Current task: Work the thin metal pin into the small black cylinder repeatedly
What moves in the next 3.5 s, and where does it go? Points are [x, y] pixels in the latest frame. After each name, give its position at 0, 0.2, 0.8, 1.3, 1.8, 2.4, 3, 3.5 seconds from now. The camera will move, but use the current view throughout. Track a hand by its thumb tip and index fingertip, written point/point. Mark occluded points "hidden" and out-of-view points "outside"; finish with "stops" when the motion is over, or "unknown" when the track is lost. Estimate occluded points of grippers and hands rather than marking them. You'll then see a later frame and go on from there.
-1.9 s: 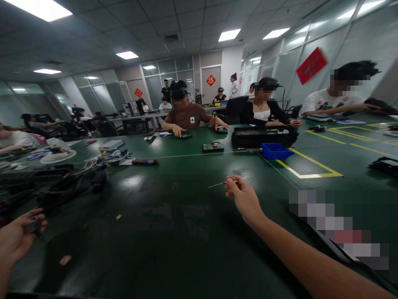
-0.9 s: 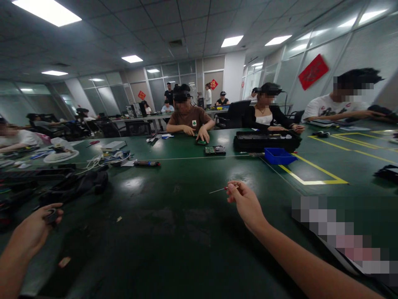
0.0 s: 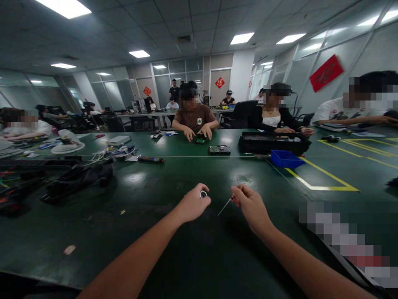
thin metal pin with red handle: [228, 203] [226, 198] [221, 193] [220, 195] [220, 195] [225, 193] [229, 187] [230, 187]
small black cylinder: [203, 195] [201, 200] [202, 195] [201, 195] [202, 196] [205, 196] [203, 194] [230, 217]
small round cap: [204, 194] [203, 200] [205, 195] [205, 194] [206, 196] [209, 196] [231, 216] hidden
left hand: [206, 200]/[209, 193] [202, 206]/[207, 199] [206, 201]/[209, 191] [206, 201]/[209, 191] [206, 202]/[209, 192] [209, 201]/[212, 192] [206, 200]/[208, 190] [235, 222]/[235, 214]
right hand: [232, 186]/[231, 195] [233, 185]/[230, 192] [229, 188]/[226, 188] [226, 190]/[227, 198] [228, 190]/[223, 190] [234, 184]/[234, 189] [239, 181]/[237, 184] [241, 180]/[239, 183]

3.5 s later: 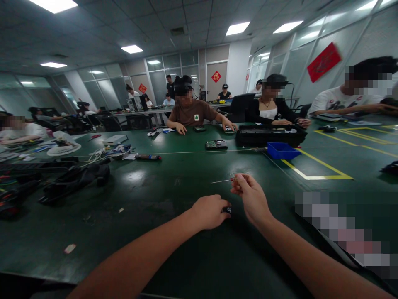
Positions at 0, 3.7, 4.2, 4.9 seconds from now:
thin metal pin with red handle: [225, 181] [222, 185] [219, 193] [217, 187]
small black cylinder: [226, 210] [69, 198] [173, 181] [199, 191]
left hand: [231, 215]/[232, 207] [73, 197]/[73, 189] [174, 181]/[178, 171] [202, 196]/[207, 189]
right hand: [236, 174]/[234, 177] [231, 176]/[228, 181] [226, 178]/[227, 188] [226, 180]/[223, 182]

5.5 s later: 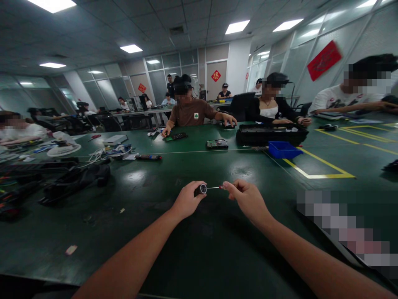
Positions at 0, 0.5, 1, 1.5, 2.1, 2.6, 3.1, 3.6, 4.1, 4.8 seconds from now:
thin metal pin with red handle: [218, 188] [218, 187] [219, 190] [220, 187] [223, 186] [220, 187] [221, 185] [219, 188] [222, 186] [226, 186]
small round cap: [203, 189] [204, 189] [205, 191] [205, 190] [207, 191] [206, 190] [205, 189] [205, 189] [206, 190] [208, 196]
right hand: [224, 183]/[228, 194] [224, 186]/[222, 185] [225, 183]/[221, 186] [228, 182]/[226, 183] [230, 177]/[228, 181] [226, 180]/[224, 183] [229, 179]/[226, 183] [225, 183]/[221, 183] [229, 179]/[228, 182] [232, 179]/[230, 183]

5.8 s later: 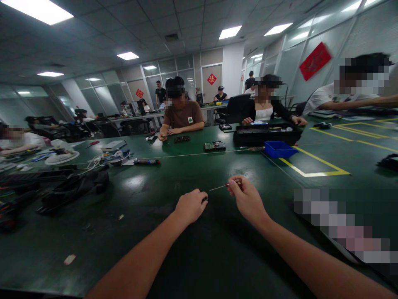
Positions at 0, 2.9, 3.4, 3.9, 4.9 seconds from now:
thin metal pin with red handle: [223, 187] [212, 193] [212, 194] [212, 194] [221, 204]
small black cylinder: [203, 199] hidden hidden [42, 218] [198, 192]
right hand: [230, 180]/[228, 183] [217, 194]/[214, 191] [217, 193]/[214, 191] [217, 194]/[214, 192] [222, 187]/[223, 197]

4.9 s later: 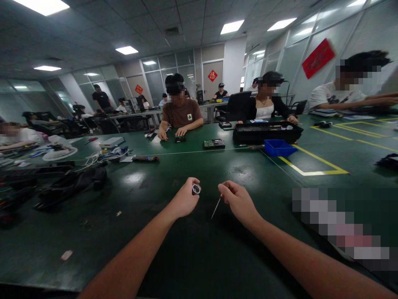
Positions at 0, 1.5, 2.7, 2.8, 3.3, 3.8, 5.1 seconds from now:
thin metal pin with red handle: [218, 202] [215, 189] [211, 189] [214, 186] stops
right hand: [219, 184]/[221, 195] [221, 184]/[218, 184] [218, 186]/[217, 185] [221, 182]/[218, 182] [225, 179]/[222, 180] stops

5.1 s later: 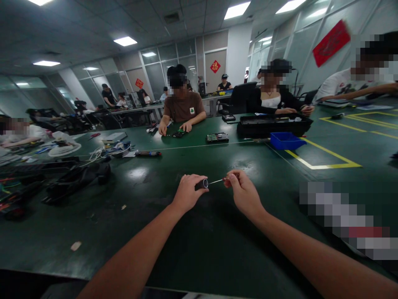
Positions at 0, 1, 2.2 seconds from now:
small black cylinder: [201, 184] [202, 185] [190, 174]
left hand: [207, 189]/[208, 178] [208, 191]/[209, 179] [195, 173]/[196, 169]
right hand: [229, 173]/[227, 176] [228, 174]/[225, 177] [237, 170]/[233, 172]

